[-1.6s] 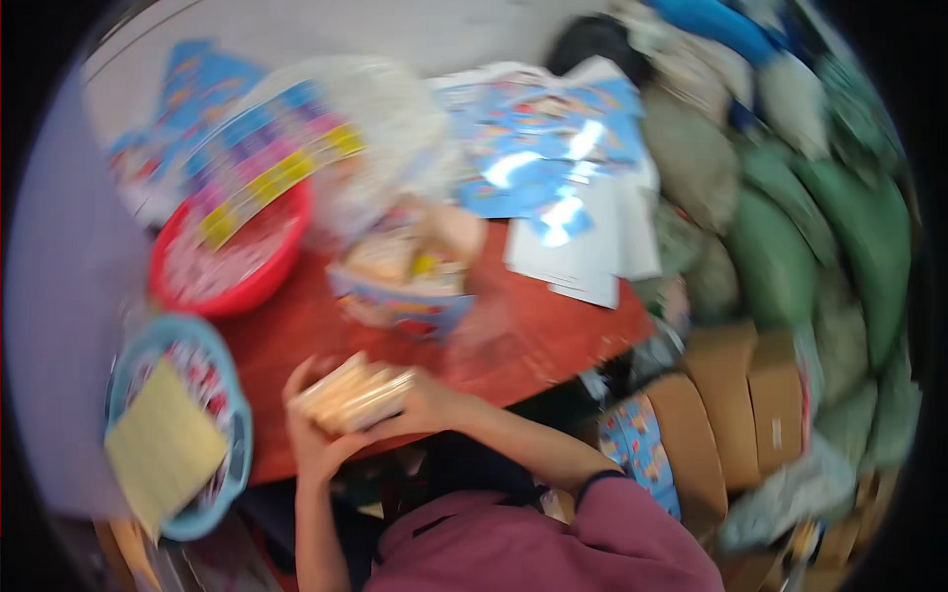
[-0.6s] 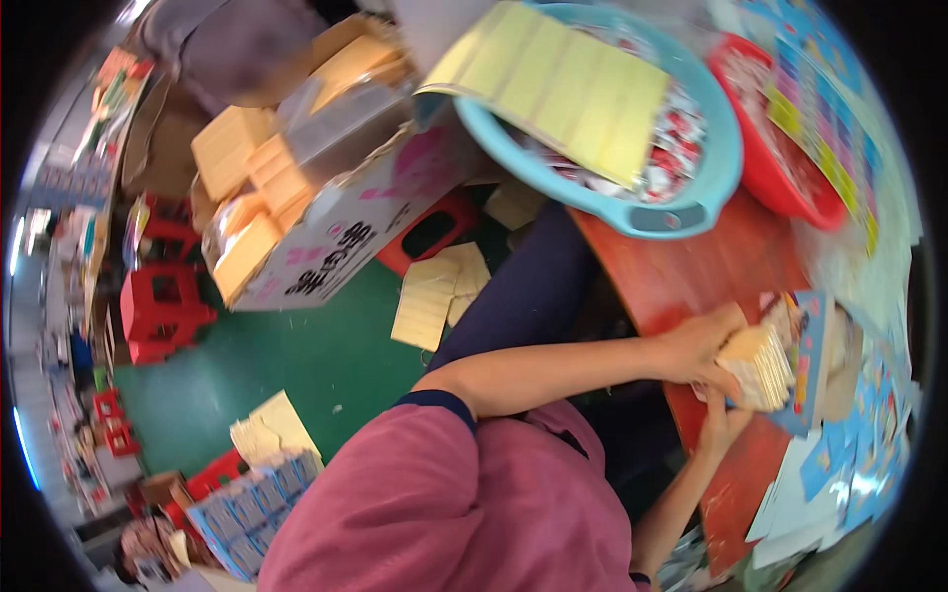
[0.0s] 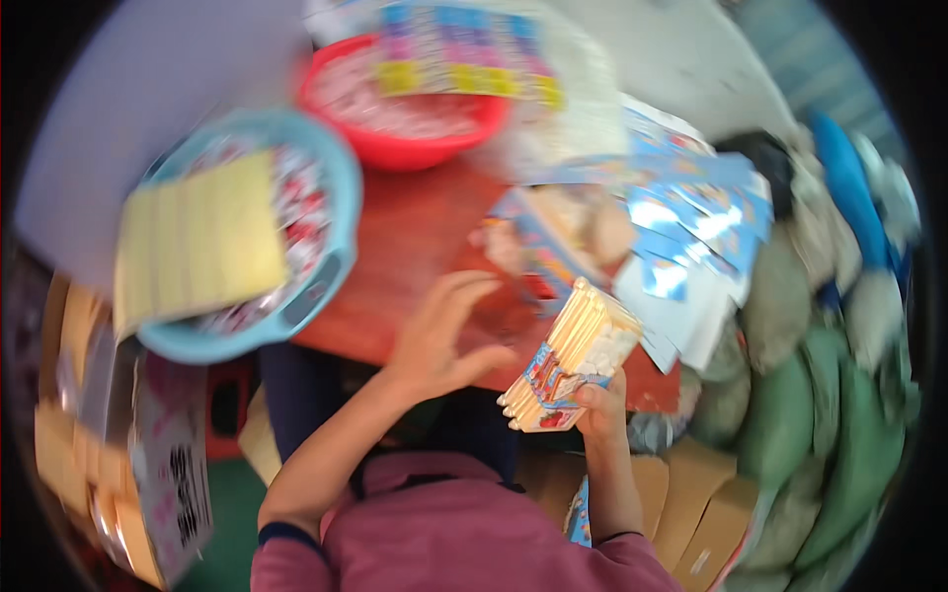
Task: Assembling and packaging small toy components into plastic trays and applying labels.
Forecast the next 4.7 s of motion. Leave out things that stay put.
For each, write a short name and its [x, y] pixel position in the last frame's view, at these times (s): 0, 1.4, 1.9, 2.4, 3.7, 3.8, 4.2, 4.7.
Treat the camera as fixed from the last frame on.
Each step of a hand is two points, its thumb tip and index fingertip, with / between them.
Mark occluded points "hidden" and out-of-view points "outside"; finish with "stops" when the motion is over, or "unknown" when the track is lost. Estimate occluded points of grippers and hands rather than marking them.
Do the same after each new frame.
stack of filled, labelled toy trays: [570, 360] [644, 265] [623, 255] [627, 250] [612, 249] stops
blue printed display box with open lid: [551, 240] [595, 233] [605, 237] [610, 235] [597, 244] [596, 246] [599, 242] [621, 242]
left hand: [507, 355]/[491, 281] [575, 294]/[576, 280] [579, 298]/[580, 289] [586, 302]/[593, 295] [566, 218]/[559, 211] [568, 213]/[560, 206] [566, 210]/[560, 200] [586, 204]/[600, 194]
right hand: [583, 389]/[580, 329] [635, 248]/[613, 239] [612, 241]/[597, 232] [615, 235]/[598, 226] [585, 242]/[573, 267] [578, 244]/[575, 282] [592, 245]/[586, 289] [618, 243]/[641, 247]

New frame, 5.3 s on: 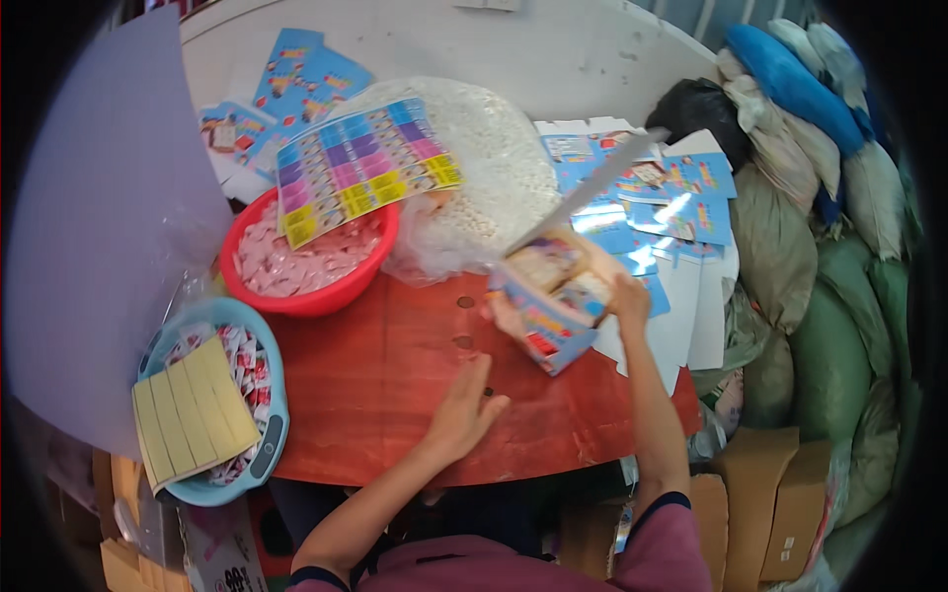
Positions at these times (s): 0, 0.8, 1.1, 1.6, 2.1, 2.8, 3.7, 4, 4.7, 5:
blue printed display box with open lid: [551, 299] [586, 278] stops
yellow label backing sheets: [194, 410] [194, 410] [194, 410] [181, 412] [142, 381] [198, 426] stops
stack of empty beige plastic trays: hidden hidden outside outside outside outside [170, 578] [148, 588] [332, 513] [363, 489]
left hand: [502, 401]/[480, 355] [462, 461]/[462, 437] [408, 493]/[407, 469] [346, 537]/[344, 523] [298, 554]/[296, 543] [308, 561]/[306, 553] [155, 574]/[162, 590] outside [308, 548]/[292, 481] [349, 485]/[319, 451]
right hand: [607, 286]/[615, 281] [669, 286]/[683, 285] [425, 320]/[421, 304] [217, 440]/[207, 422] [164, 394]/[160, 393] [239, 446]/[240, 437] [292, 582]/[286, 577] [286, 586]/[277, 576] [338, 502]/[329, 509] [369, 509]/[361, 461]

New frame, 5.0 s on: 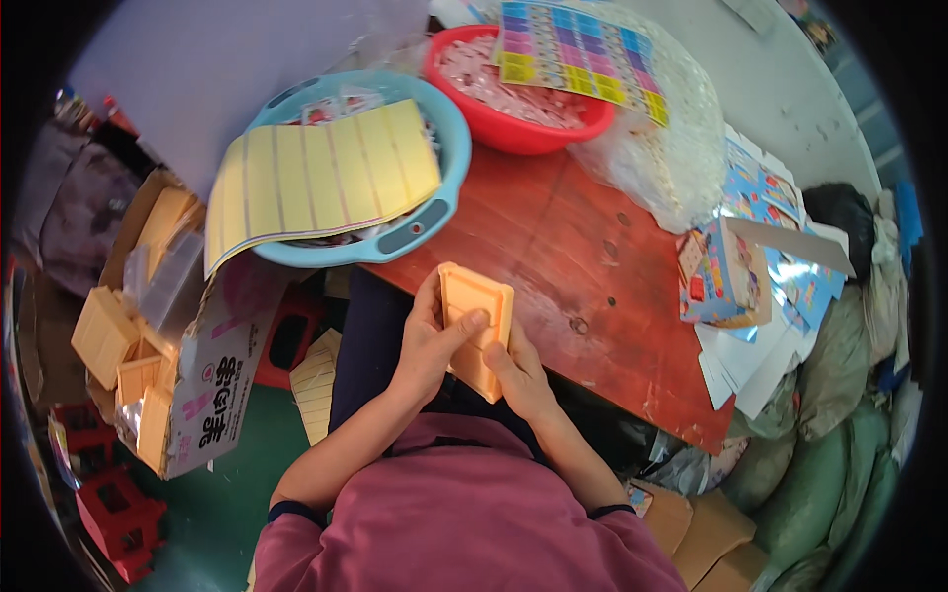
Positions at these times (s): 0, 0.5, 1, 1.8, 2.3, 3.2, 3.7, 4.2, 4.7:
stack of empty beige plastic trays: [476, 326] [549, 299] [546, 302] [542, 305] [570, 293] [567, 304] [557, 305] [552, 306] [602, 309]
left hand: [481, 311]/[451, 266] [533, 291]/[521, 258] [538, 304]/[541, 301] [532, 304]/[536, 302] [551, 304]/[551, 310] [551, 313]/[555, 309] [545, 315]/[550, 313] [540, 311]/[544, 311] [461, 277]/[465, 282]
right hand: [485, 347]/[487, 299] [540, 319]/[558, 273] [539, 325]/[555, 274] [532, 323]/[551, 275] [568, 322]/[572, 287] [553, 336]/[575, 282] [542, 337]/[565, 282] [537, 335]/[561, 280] [606, 318]/[609, 292]

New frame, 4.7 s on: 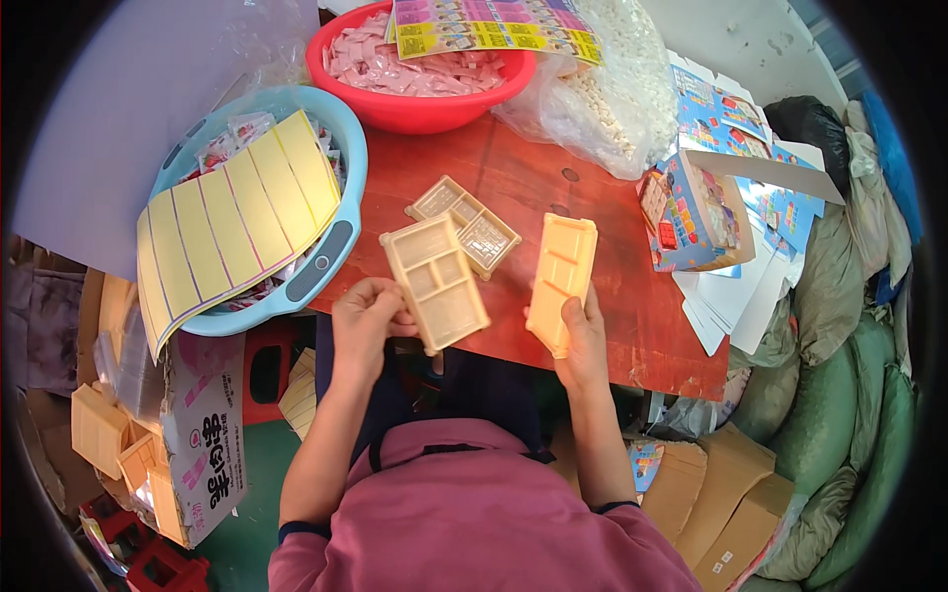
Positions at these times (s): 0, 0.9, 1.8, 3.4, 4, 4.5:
stack of empty beige plastic trays: [561, 281] [496, 299] [635, 276] hidden hidden hidden
beige compartment tray: [468, 225] [468, 225] [468, 225] [511, 274] [522, 279] [522, 279]
beige compartment tray: [436, 283] [409, 260] [409, 260] [445, 265] [457, 272] [457, 272]
beige compartment tray: hidden hidden [552, 294] [597, 329] [577, 273] [576, 282]
left hand: [396, 286]/[401, 289] [479, 318]/[484, 309] [534, 281]/[530, 291] [486, 325]/[496, 305] [498, 327]/[508, 309] [502, 331]/[510, 309]

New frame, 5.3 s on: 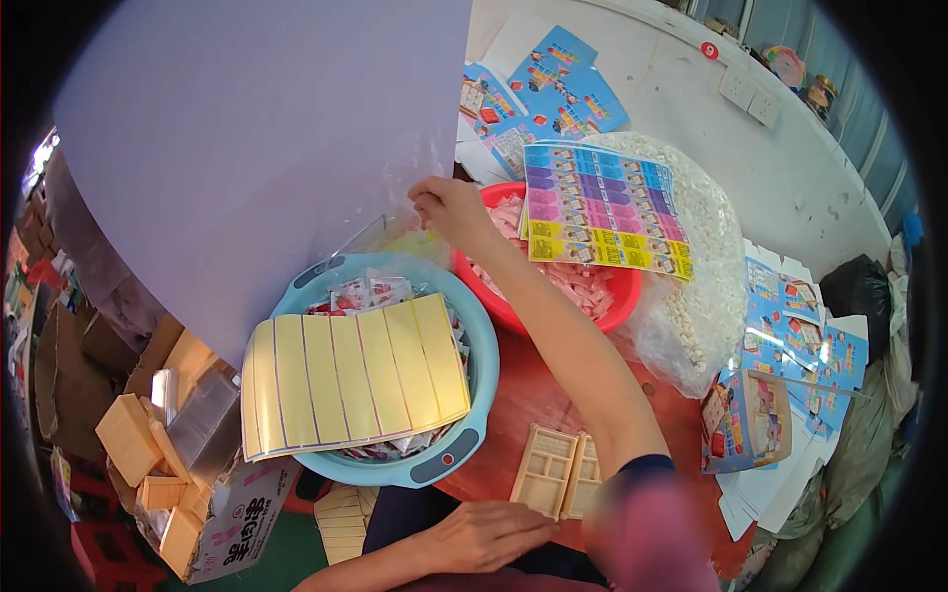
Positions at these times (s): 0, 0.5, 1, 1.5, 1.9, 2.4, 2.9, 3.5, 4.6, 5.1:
bunch of yellow-green plastic sticks: hidden hidden hidden [540, 299] [585, 443] [569, 465] [507, 491] [494, 499] [528, 493] [457, 251]
left hand: [522, 537]/[549, 520] [490, 556]/[501, 542] [481, 553]/[494, 540] [507, 440]/[550, 440] [560, 416]/[589, 410] [557, 438]/[580, 438] [500, 471]/[524, 474] [485, 478]/[511, 481] [511, 468]/[537, 472] [442, 219]/[467, 225]
right hand: [418, 210]/[415, 202] [400, 211]/[400, 197] [412, 224]/[413, 203] [526, 286]/[521, 290] [597, 436]/[590, 424] [637, 437]/[634, 430] [646, 455]/[639, 442] [606, 443]/[602, 436] [547, 503]/[544, 484] [563, 444]/[550, 437]

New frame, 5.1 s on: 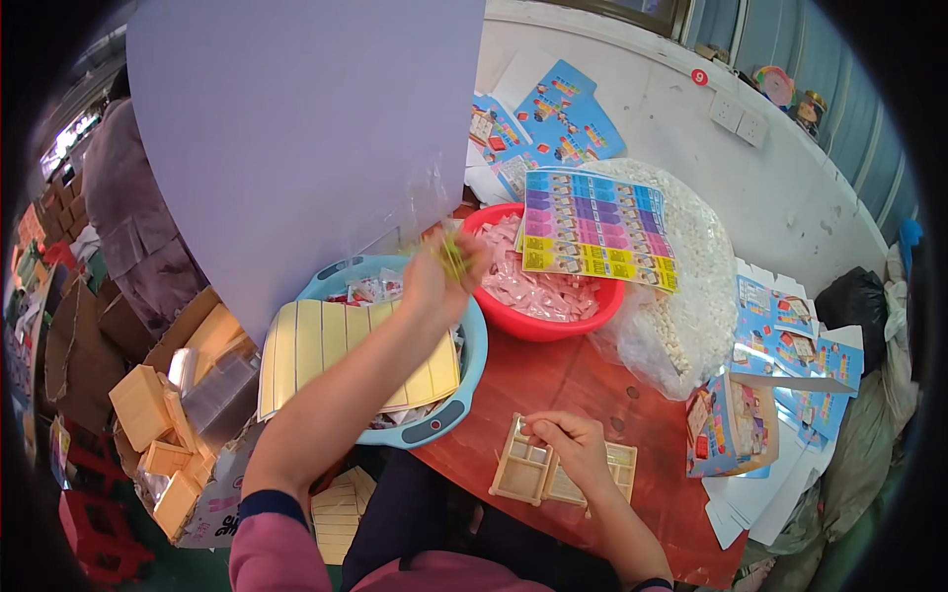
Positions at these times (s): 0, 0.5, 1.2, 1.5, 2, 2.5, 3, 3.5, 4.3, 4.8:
clear plastic bag of yellow-green sticks: [422, 219] [386, 222] [418, 235] [409, 225] [422, 235] stops
handful of small pink packets: hidden hidden hidden hidden hidden hidden [552, 265] [558, 329] [493, 448] [477, 466]
left hand: [440, 229]/[461, 235] [382, 190]/[374, 189] [409, 162]/[416, 167] [371, 169]/[387, 163] [435, 495]/[456, 483] [464, 517]/[483, 510] [515, 468]/[532, 470] [529, 335]/[546, 332] [515, 438]/[519, 442] [479, 453]/[496, 429]
right hand: [538, 427]/[527, 421] [524, 441]/[518, 435] [478, 477]/[481, 472] [479, 458]/[478, 451] [476, 264]/[485, 266] [524, 288]/[529, 282] [545, 272]/[551, 271] [565, 299]/[559, 301] [555, 418]/[554, 417] [547, 422]/[550, 424]

